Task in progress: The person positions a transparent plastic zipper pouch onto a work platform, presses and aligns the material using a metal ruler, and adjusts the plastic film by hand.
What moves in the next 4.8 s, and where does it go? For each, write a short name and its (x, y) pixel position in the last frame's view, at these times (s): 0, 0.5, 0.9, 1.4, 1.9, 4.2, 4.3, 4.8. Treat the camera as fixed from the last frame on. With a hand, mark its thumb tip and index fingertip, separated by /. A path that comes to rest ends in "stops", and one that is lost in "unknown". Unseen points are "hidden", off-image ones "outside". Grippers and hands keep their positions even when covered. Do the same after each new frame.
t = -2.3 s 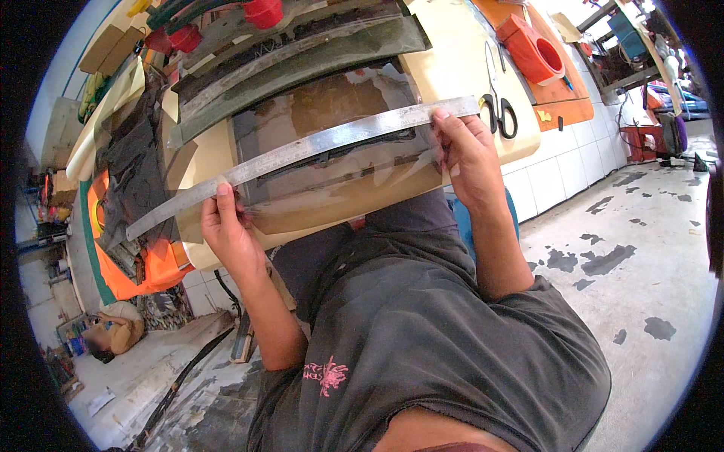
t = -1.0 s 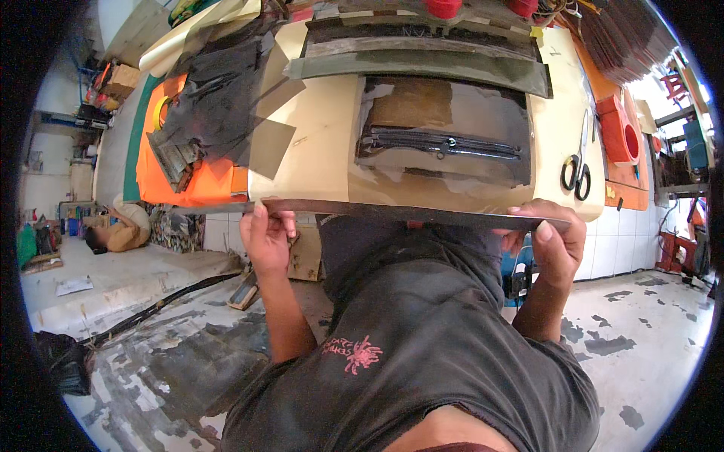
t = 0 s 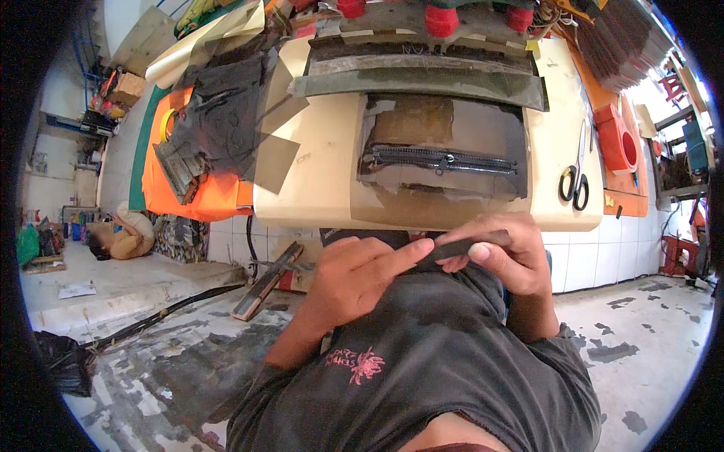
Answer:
long metal ruler: (436, 251) (276, 188) (294, 186) (311, 203) (337, 214) stops
left hand: (404, 275)/(416, 239) (279, 206)/(259, 169) (294, 203)/(282, 169) (308, 225)/(303, 189) (329, 241)/(328, 202) (339, 235)/(331, 196) stops
right hand: (473, 252)/(451, 244) (413, 238)/(397, 209) (424, 230)/(418, 213) (426, 222)/(423, 208) (425, 224)/(419, 207) (447, 189)/(440, 169) (441, 197)/(433, 174) (440, 199)/(430, 177)

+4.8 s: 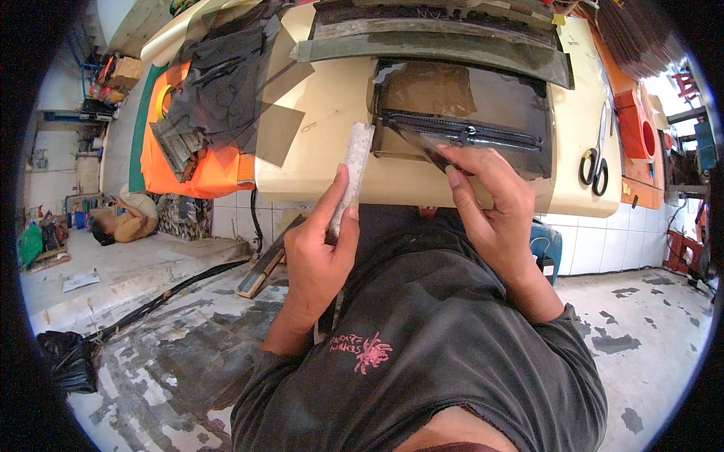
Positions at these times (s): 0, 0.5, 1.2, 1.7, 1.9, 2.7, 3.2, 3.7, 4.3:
right hand: (459, 175)/(449, 150) (462, 170)/(454, 144) (461, 172)/(453, 147) (461, 171)/(453, 146) (461, 171)/(453, 146) (460, 173)/(453, 148) (434, 200)/(416, 172) (431, 202)/(411, 173) (428, 206)/(412, 175)

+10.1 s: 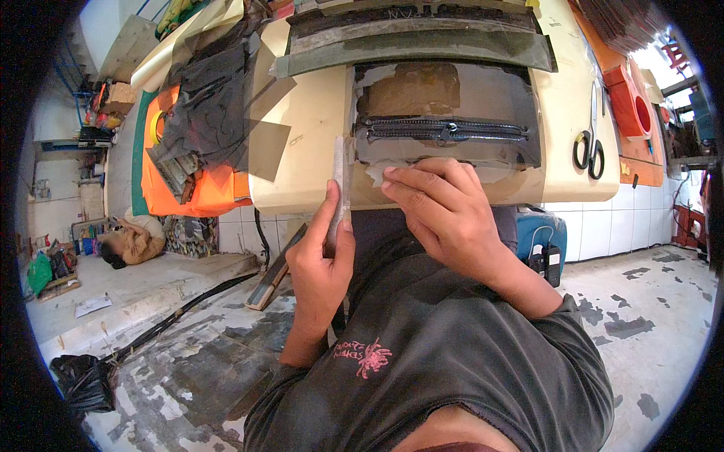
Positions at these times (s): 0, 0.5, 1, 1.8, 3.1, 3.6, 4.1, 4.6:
long metal ruler: (342, 201) (342, 201) (338, 202) (338, 203) (261, 209) (210, 272) (223, 291) (454, 200)
translucent plastic zipper pouch sheet: (445, 134) (445, 134) (448, 136) (447, 135) (455, 135) (462, 133) stops
left hand: (344, 225)/(331, 183) (343, 225)/(330, 184) (340, 226)/(328, 186) (340, 225)/(329, 185) (265, 219)/(239, 182) (131, 237)/(92, 202) (89, 234)/(67, 166) (401, 236)/(438, 186)
right hand: (416, 210)/(394, 185) (415, 211)/(395, 185) (411, 216)/(396, 189) (413, 216)/(393, 190) (406, 218)/(392, 193) (409, 225)/(397, 203) (431, 240)/(421, 225) (520, 211)/(502, 196)

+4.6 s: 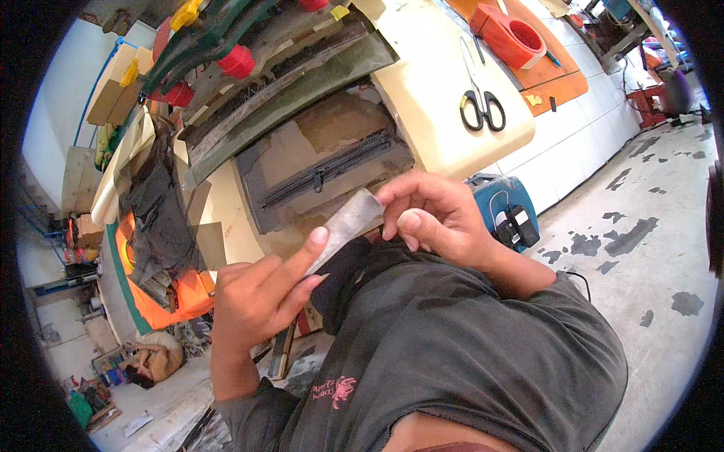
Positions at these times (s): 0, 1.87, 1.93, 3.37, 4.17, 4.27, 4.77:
long metal ruler: (334, 237) (409, 349) (411, 345) (454, 358) (447, 364) (453, 358) (452, 358)
left hand: (315, 281)/(314, 233) outside outside unknown
right hand: (395, 217)/(381, 210) (452, 160)/(431, 181) (441, 173)/(422, 187) (414, 202)/(385, 227) unknown

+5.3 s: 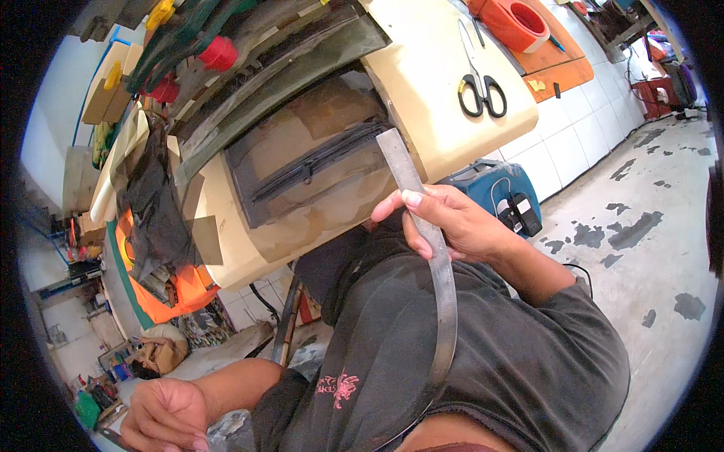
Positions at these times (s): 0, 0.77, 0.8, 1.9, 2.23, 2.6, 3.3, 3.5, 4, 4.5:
long metal ruler: (443, 362) (435, 363) (436, 363) (315, 289) (333, 308) (291, 340) (208, 390) (192, 376) (245, 297) (267, 279)
left hand: outside outside outside (130, 381)/(116, 390) (162, 357)/(158, 348) (124, 387)/(119, 379) (109, 432)/(99, 424) (107, 369)/(99, 344) (229, 209)/(239, 219) (235, 199)/(242, 211)
right hand: (408, 191)/(379, 217) (411, 189)/(382, 215) (411, 189)/(382, 215) (430, 213)/(387, 214) (525, 209)/(468, 206) (434, 113)/(439, 129) (399, 94)/(412, 113) (398, 94)/(410, 112) (399, 99)/(404, 116) (398, 103)/(402, 116)

